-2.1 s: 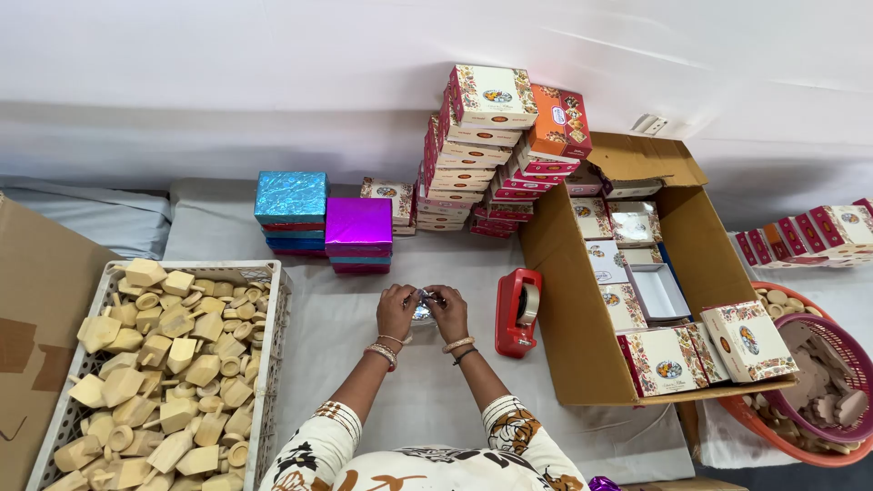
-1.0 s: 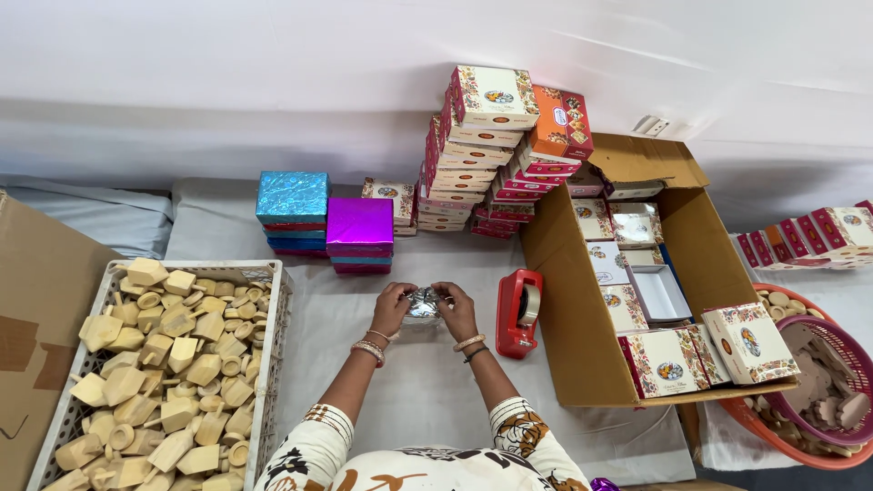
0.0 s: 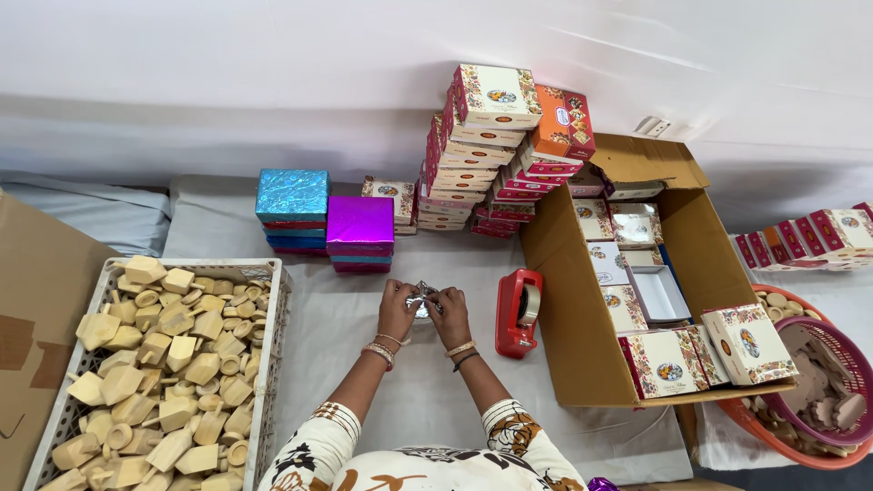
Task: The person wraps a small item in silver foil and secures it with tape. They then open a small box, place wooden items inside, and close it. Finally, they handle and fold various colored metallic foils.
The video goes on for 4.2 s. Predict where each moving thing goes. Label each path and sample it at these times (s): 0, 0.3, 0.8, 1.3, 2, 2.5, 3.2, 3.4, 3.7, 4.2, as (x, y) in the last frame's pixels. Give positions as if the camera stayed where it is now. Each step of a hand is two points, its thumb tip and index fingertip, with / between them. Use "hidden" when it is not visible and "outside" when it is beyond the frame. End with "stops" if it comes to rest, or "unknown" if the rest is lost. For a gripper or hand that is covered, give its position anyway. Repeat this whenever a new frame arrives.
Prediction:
right hand: (426, 303)/(430, 297) (427, 302)/(427, 297) (424, 305)/(423, 298) (431, 309)/(430, 294) (434, 299)/(438, 289) (428, 293)/(429, 281) (430, 279)/(431, 277) (439, 273)/(436, 269) (427, 293)/(428, 282) (430, 289)/(429, 282)

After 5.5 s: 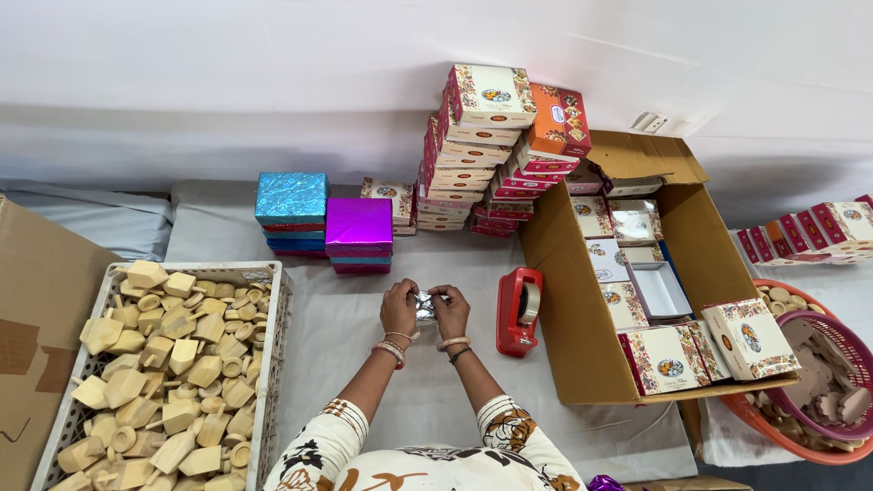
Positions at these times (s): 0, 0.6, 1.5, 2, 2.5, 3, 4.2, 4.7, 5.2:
left hand: (411, 295)/(415, 290) (418, 297)/(416, 294) (415, 311)/(418, 310) (400, 322)/(413, 306) (404, 320)/(429, 304) (404, 321)/(425, 305) (395, 322)/(415, 303) stops
right hand: (434, 294)/(431, 291) (427, 295)/(432, 284) (433, 312)/(433, 309) (435, 324)/(429, 306) (440, 323)/(430, 310) (489, 329)/(490, 325) (528, 324)/(523, 326) (528, 332)/(528, 331) (522, 340)/(523, 338)

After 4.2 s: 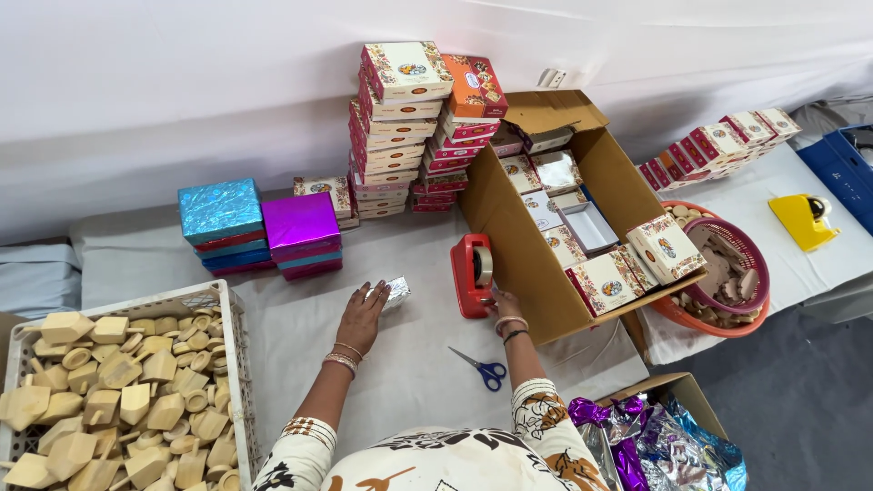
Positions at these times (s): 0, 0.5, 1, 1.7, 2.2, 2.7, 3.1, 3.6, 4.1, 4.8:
right hand: (493, 286)/(489, 290) (495, 294)/(494, 293) (491, 303)/(491, 301) (490, 303)/(490, 303) (486, 308)/(486, 310) (421, 293)/(423, 293) (399, 283)/(402, 283) (398, 287)/(413, 274) (466, 304)/(468, 300) (496, 292)/(495, 295)

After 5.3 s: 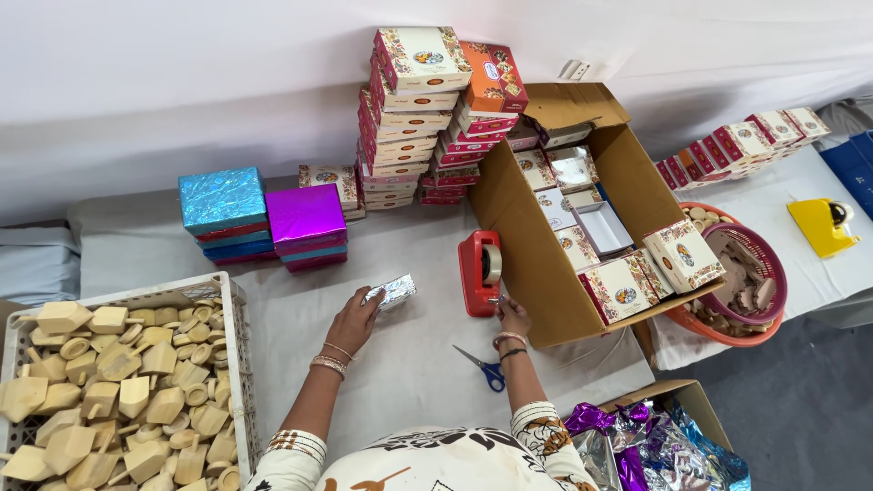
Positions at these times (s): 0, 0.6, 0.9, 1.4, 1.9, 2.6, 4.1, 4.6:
silver foil-wrapped box: (393, 292) (391, 292) (390, 292) (391, 291) (386, 293) (381, 292) (403, 332) (395, 325)
left hand: (376, 310)/(383, 291) (374, 311)/(381, 291) (373, 311)/(380, 291) (373, 309)/(379, 293) (374, 309)/(374, 296) (374, 310)/(371, 294) (372, 334)/(363, 321) (368, 332)/(369, 321)
right hand: (503, 295)/(503, 294) (499, 303)/(498, 302) (496, 303)/(495, 305) (468, 338)/(470, 337) (391, 290)/(392, 290) (377, 291)/(388, 273) (426, 327)/(423, 323) (433, 297)/(412, 301)

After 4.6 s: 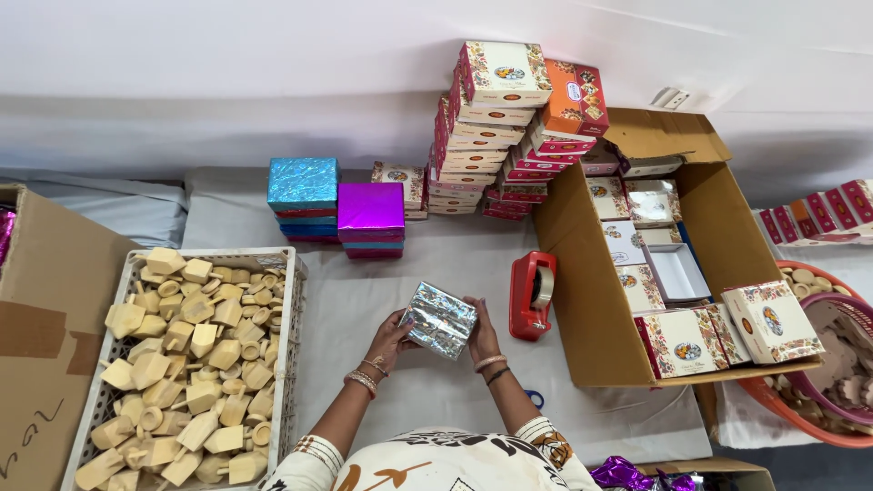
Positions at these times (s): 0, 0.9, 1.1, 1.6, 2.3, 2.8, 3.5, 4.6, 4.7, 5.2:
silver foil-wrapped box: (439, 319) (422, 315) (421, 316) (405, 306) (382, 287) (418, 273) (443, 236) (440, 232) stops
left hand: (413, 320)/(416, 311) (410, 326)/(406, 311) (408, 336)/(402, 313) (396, 327)/(387, 306) (372, 306)/(363, 288) (406, 288)/(399, 270) (429, 247)/(424, 242) (417, 251)/(415, 250) (417, 251)/(415, 251) (418, 237)/(421, 238)
right hand: (480, 299)/(460, 300) (438, 337)/(444, 296) (438, 338)/(442, 298) (445, 299)/(421, 302) (424, 272)/(404, 274) (452, 268)/(435, 268) (468, 241)/(468, 233) (465, 242)/(472, 231) (468, 244)/(477, 233) (462, 303)/(463, 294)

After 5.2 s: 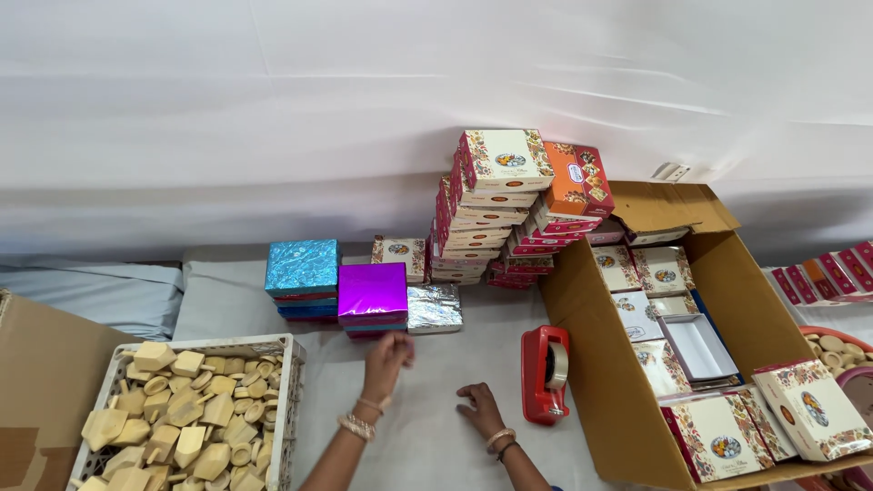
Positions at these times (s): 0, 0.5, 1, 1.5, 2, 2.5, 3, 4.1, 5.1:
cream floral box lid: (506, 160) (506, 160) (506, 149) (424, 406) (420, 442) (413, 439) (361, 436) (334, 445) (334, 445)
white box base: hidden hidden hidden hidden hidden (425, 488) (415, 460) (397, 439) (397, 439)
left hand: (408, 344)/(412, 344) (493, 205)/(478, 149) (489, 190)/(483, 129) (416, 450)/(403, 403) (417, 478)/(403, 421) (415, 468)/(393, 429) (336, 435)/(364, 439) (171, 462)/(147, 457) outside/(326, 468)
right hand: (459, 403)/(459, 392) (459, 413)/(459, 395) (457, 412)/(458, 394) (471, 395)/(452, 392) (463, 436)/(443, 423) (453, 441)/(443, 423) (442, 422)/(450, 396) (445, 428)/(456, 399) (399, 450)/(390, 436)

